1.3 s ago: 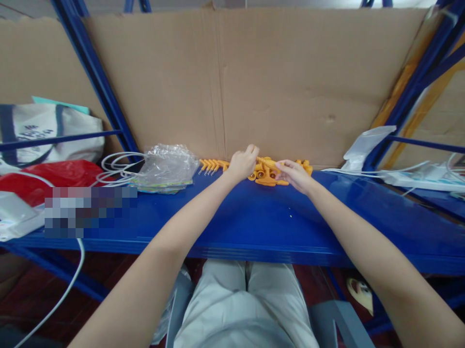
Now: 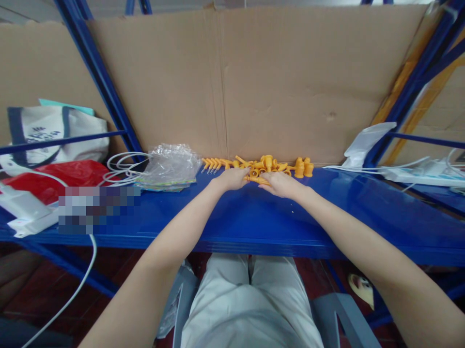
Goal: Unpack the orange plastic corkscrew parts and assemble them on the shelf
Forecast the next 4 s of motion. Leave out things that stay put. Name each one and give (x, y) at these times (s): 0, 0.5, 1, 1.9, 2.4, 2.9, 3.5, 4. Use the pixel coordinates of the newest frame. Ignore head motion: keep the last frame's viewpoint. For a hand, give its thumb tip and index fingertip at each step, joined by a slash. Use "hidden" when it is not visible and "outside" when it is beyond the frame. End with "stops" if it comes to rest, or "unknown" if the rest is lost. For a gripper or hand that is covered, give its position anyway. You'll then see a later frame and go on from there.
orange T-handle corkscrew: (252, 178) (254, 174) (250, 176) (260, 176) (250, 171) (245, 174) (244, 181) (239, 178)
orange plastic corkscrew sleeve: (264, 181) (265, 175) (262, 175) (266, 177) (256, 171) (252, 171) hidden hidden
left hand: (246, 179)/(247, 176) (250, 171)/(250, 163) (250, 179)/(245, 183) (259, 180)/(258, 176) (246, 172)/(246, 167) (244, 177)/(245, 174) (245, 183)/(243, 183) (240, 181)/(237, 180)
right hand: (258, 184)/(259, 181) (265, 173)/(266, 171) (265, 173)/(261, 174) (265, 178)/(267, 179) (258, 178)/(260, 183) (256, 171)/(255, 171) (256, 180)/(258, 177) (284, 164)/(279, 166)

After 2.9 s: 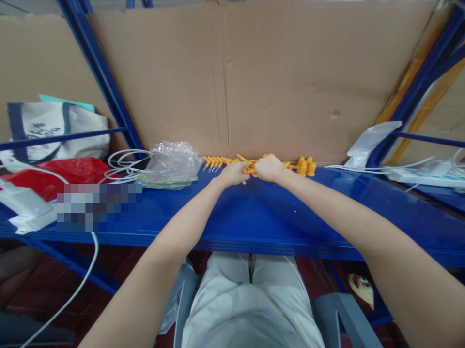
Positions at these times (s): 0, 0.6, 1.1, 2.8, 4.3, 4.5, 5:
orange T-handle corkscrew: (247, 173) (246, 180) (241, 177) (241, 177) (237, 168) (237, 165) (236, 160)
orange plastic corkscrew sleeve: (254, 170) hidden hidden (305, 169) (315, 170) stops
left hand: (245, 175)/(246, 172) (246, 181)/(245, 182) (242, 179)/(239, 178) (243, 180)/(243, 176) (237, 170)/(237, 167) (235, 168)/(237, 163) (235, 166)/(237, 163)
right hand: (258, 170)/(257, 170) (258, 179)/(260, 176) (286, 163)/(282, 165) (300, 178)/(302, 174) (310, 174)/(313, 176) (312, 176)/(311, 174) (309, 175)/(305, 178)

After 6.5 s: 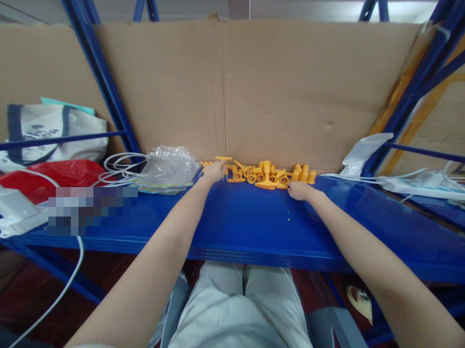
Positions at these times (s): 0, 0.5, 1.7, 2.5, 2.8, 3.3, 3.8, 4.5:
orange T-handle corkscrew: (223, 160) (215, 164) stops
orange T-handle corkscrew: hidden hidden (284, 167) (275, 153) (264, 158) (263, 164) (256, 174) (258, 177)
orange plastic corkscrew sleeve: hidden hidden (292, 171) (288, 161) (277, 163) (275, 167) (266, 175) (268, 180)
left hand: (224, 165)/(226, 163) (223, 170)/(219, 165) (219, 168)/(218, 163) (229, 161)/(233, 150) (258, 166)/(263, 155) (261, 171)/(258, 172) (252, 175)/(249, 179) (254, 176)/(255, 179)
right hand: (287, 189)/(285, 188) (289, 188)/(286, 188) (292, 170)/(288, 168) (290, 159)/(288, 158) (283, 160)/(278, 160) (280, 155)/(272, 166) (263, 172)/(264, 173) (261, 182)/(267, 185)

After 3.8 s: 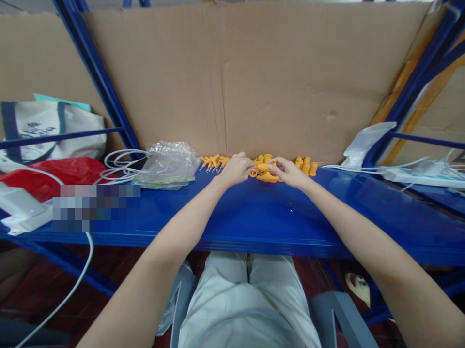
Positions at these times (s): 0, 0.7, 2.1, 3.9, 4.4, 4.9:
orange T-handle corkscrew: (258, 167) (260, 170) (247, 170) (242, 158) (234, 145) (216, 150)
orange plastic corkscrew sleeve: (268, 168) (270, 173) (310, 166) (314, 168) stops
left hand: (254, 168)/(251, 172) (256, 169)/(257, 172) (249, 171)/(248, 172) (246, 164)/(249, 161) (237, 153)/(238, 149) (220, 159)/(219, 150)
right hand: (264, 165)/(265, 166) (263, 175)/(269, 178) (304, 163)/(308, 161) (314, 173)/(310, 175) (301, 179)/(299, 181) (298, 178)/(297, 179)

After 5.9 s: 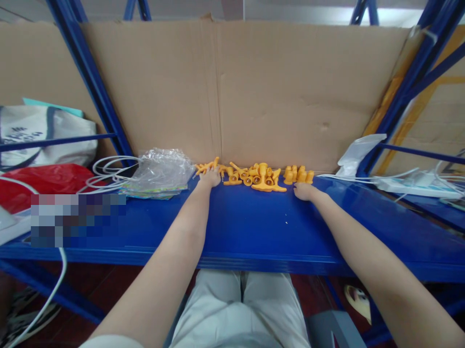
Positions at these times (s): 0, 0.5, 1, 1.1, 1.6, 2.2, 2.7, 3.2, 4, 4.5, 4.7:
orange T-handle corkscrew: hidden hidden hidden hidden hidden (259, 168) (257, 175) (255, 180) (249, 180) (244, 185) (241, 185)
orange plastic corkscrew sleeve: hidden (263, 170) (263, 170) (263, 170) (263, 170) (266, 164) (264, 173) (261, 181) (258, 179) (259, 178) (261, 176)
left hand: (219, 172)/(219, 166) (218, 172)/(218, 163) (234, 171)/(237, 170) (240, 171)/(243, 169) (256, 179)/(257, 181) (264, 172)/(266, 176) (252, 182)/(257, 181) (253, 184)/(253, 184) (254, 182)/(253, 185) (255, 180)/(251, 183) (252, 178)/(252, 183)
right hand: (291, 188)/(290, 185) (294, 188)/(292, 188) (292, 183)/(290, 184) (292, 175)/(288, 178) (271, 186)/(260, 184) (271, 182)/(259, 178) (265, 177)/(260, 176) (263, 184)/(255, 178) (262, 181)/(257, 181) (261, 177)/(257, 178) (262, 176)/(257, 177)

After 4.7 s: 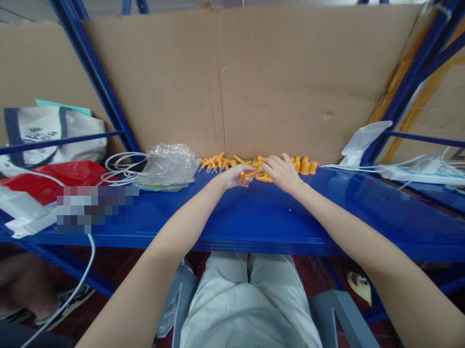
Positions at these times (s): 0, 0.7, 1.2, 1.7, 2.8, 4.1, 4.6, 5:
orange T-handle corkscrew: (246, 176) (248, 171) (252, 169) (250, 169) (248, 166) (244, 168) (245, 168) (248, 171)
orange plastic corkscrew sleeve: (264, 167) (270, 161) (273, 162) (273, 163) (276, 164) (305, 169) (299, 169) (299, 169)
left hand: (256, 170)/(256, 174) (258, 162)/(259, 173) (255, 153)/(268, 169) (255, 157)/(260, 164) (255, 164)/(250, 168) (246, 157)/(242, 165) (246, 158)/(243, 165) (251, 162)/(247, 169)
right hand: (265, 167)/(260, 168) (271, 163)/(263, 163) (275, 162)/(267, 162) (276, 163)/(269, 162) (280, 165)/(271, 163) (300, 177)/(300, 180) (294, 180)/(292, 182) (275, 170)/(274, 176)

